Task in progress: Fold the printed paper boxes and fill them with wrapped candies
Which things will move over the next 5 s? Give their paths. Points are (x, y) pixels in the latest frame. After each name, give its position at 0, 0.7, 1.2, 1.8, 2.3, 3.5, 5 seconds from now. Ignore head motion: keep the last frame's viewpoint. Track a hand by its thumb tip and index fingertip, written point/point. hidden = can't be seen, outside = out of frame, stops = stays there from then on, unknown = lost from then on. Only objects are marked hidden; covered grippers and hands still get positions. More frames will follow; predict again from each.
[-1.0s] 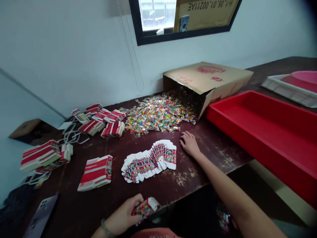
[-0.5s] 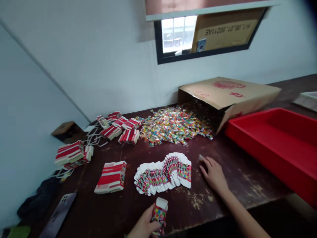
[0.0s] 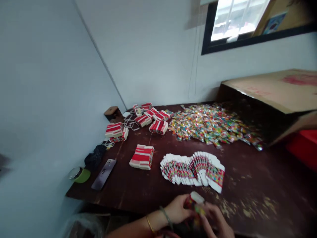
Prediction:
colorful printed paper box: (194, 205) (191, 201) (196, 202) outside hidden hidden hidden
colorful printed paper box: (216, 176) (216, 176) (216, 176) (216, 176) (213, 175) (204, 237) (178, 216)
left hand: (199, 217)/(198, 204) (190, 190)/(196, 200) (198, 199)/(203, 200) (221, 224)/(227, 222) (202, 196)/(208, 201) (209, 230)/(204, 216) (180, 231)/(189, 224)

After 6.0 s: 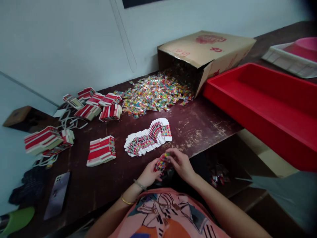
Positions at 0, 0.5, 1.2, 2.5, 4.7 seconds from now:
colorful printed paper box: (160, 166) (156, 165) (159, 168) (181, 166) hidden
colorful printed paper box: (166, 131) (166, 131) (166, 131) (166, 131) (164, 190)
left hand: (164, 172)/(164, 160) (161, 171)/(161, 163) (157, 159)/(164, 166) (171, 166)/(176, 161) (162, 184)/(160, 175)
right hand: (169, 158)/(166, 154) (163, 160)/(162, 161) (166, 160)/(164, 153) (187, 160)/(182, 158) (166, 181)/(162, 182)

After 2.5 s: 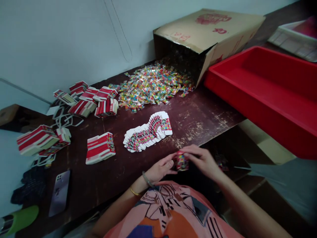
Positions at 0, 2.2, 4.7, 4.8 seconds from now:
colorful printed paper box: (166, 124) (165, 184) (142, 166) (147, 165)
pile of wrapped candies: (154, 85) (154, 85) (156, 92) (160, 91)
left hand: (172, 161)/(176, 155) (163, 179)/(161, 170) (145, 170)/(149, 165) (150, 167)/(153, 162)
right hand: (188, 154)/(182, 152) (167, 176)/(163, 176) (172, 101)/(170, 98) (181, 103)/(178, 101)

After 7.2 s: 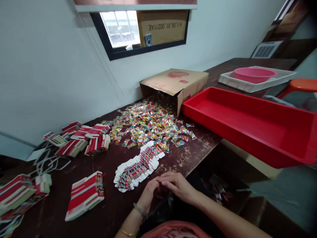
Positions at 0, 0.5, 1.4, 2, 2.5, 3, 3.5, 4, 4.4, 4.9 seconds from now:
colorful printed paper box: (161, 188) (168, 191) hidden hidden hidden hidden hidden hidden hidden hidden
colorful printed paper box: (158, 149) (158, 149) (158, 150) (161, 192) (166, 196) (166, 206) (170, 217) (166, 218) (163, 218) (152, 186)
right hand: (163, 184)/(158, 187) (168, 183)/(166, 182) (162, 158)/(159, 159) (161, 189)/(162, 187) (166, 192)/(166, 183) (166, 195)/(168, 199) (170, 204)/(168, 204) (163, 203)/(160, 204) (170, 178)/(166, 177) (176, 194)/(172, 187)

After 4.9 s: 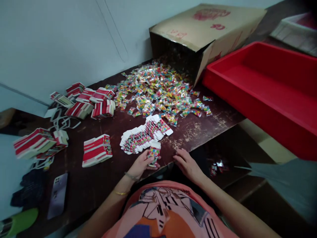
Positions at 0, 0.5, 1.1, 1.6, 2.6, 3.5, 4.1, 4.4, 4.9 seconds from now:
colorful printed paper box: (154, 155) (166, 161) (168, 165) (168, 169) hidden hidden hidden hidden hidden
colorful printed paper box: (164, 127) (164, 127) (164, 127) (164, 127) (162, 160) (170, 179) (168, 182) (168, 184) (154, 184)
left hand: (156, 159)/(156, 155) (171, 170)/(170, 157) (169, 163)/(173, 162) (171, 165)/(175, 158) (168, 164)/(169, 159) (169, 176)/(168, 170) (168, 179)/(171, 165) (170, 181)/(171, 166) (151, 185)/(158, 177)
right hand: (177, 165)/(173, 158) (168, 147)/(169, 147) (168, 164)/(164, 159) (173, 164)/(166, 157) (164, 158)/(161, 152) (174, 168)/(174, 167) (166, 172)/(164, 172) (171, 176)/(165, 175) (199, 116)/(199, 111)

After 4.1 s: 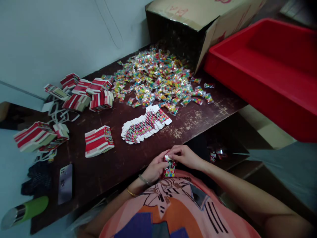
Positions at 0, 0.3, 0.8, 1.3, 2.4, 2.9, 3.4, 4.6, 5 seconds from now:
colorful printed paper box: (169, 167) (170, 167) (157, 168) (173, 143) (166, 147) (165, 148) (209, 150) hidden hidden
colorful printed paper box: (163, 117) (163, 117) (163, 117) (163, 117) (163, 117) (163, 117) (163, 117) (169, 152) (172, 161)
left hand: (170, 163)/(172, 151) (171, 165)/(173, 152) (153, 169)/(160, 162) (172, 148)/(173, 141) (166, 141)/(170, 142) (168, 144)/(171, 140) (173, 144)/(177, 140) (175, 150)/(171, 152) (174, 162)/(172, 153)
right hand: (168, 157)/(166, 158) (173, 160)/(167, 160) (201, 102)/(201, 97) (204, 111)/(206, 101) (168, 142)/(166, 137) (169, 143)/(165, 138) (194, 139)/(189, 139) (174, 146)/(173, 144) (176, 152)/(178, 153)

